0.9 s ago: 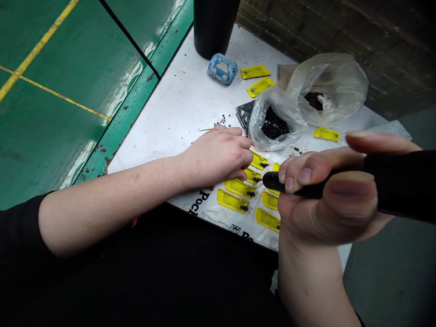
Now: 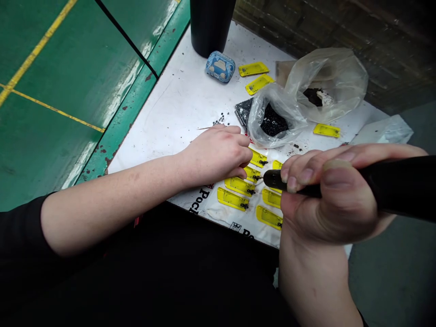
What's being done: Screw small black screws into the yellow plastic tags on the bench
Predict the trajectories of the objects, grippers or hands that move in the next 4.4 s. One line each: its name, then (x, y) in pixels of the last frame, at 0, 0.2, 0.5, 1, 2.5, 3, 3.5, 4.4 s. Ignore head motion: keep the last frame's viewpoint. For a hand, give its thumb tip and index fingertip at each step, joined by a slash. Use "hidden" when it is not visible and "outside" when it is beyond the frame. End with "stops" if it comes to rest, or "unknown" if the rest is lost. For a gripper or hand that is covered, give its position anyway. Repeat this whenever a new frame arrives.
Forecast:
black electric screwdriver: (368, 184) (378, 189) hidden hidden hidden hidden hidden (367, 205)
left hand: (246, 172)/(236, 166) (246, 172)/(237, 166) (245, 174)/(236, 165) (258, 156)/(249, 154) (270, 282)/(257, 259) (267, 280)/(258, 259) (262, 240)/(253, 200) (239, 189)/(231, 180)
right hand: (318, 158)/(341, 169) (325, 158)/(342, 172) (375, 153)/(374, 144) outside unknown

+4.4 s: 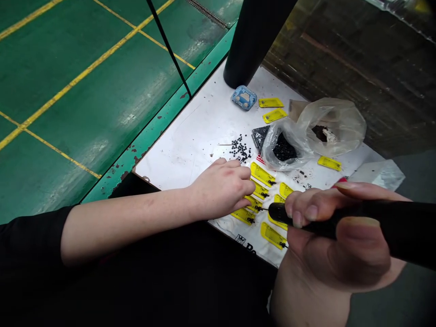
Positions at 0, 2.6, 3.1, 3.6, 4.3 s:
black electric screwdriver: (364, 227) hidden hidden (350, 248) hidden

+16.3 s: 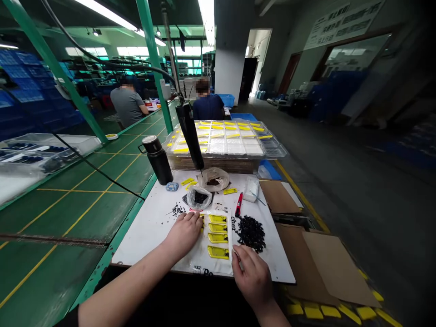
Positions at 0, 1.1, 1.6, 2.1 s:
left hand: (198, 226)/(202, 220) (198, 223)/(201, 221) (200, 222)/(202, 219) (196, 221)/(203, 211)

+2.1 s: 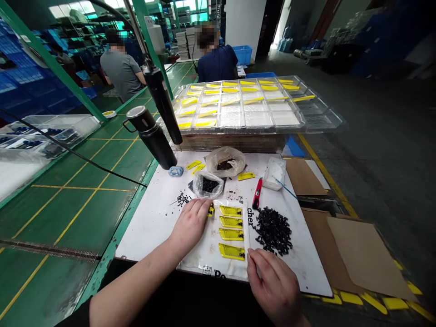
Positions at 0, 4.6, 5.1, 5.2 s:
yellow plastic tag with black clip: hidden (278, 103) (285, 112) (286, 113)
left hand: (204, 214)/(212, 201) (279, 102)/(279, 98) (281, 107)/(280, 109) (282, 108)/(281, 109)

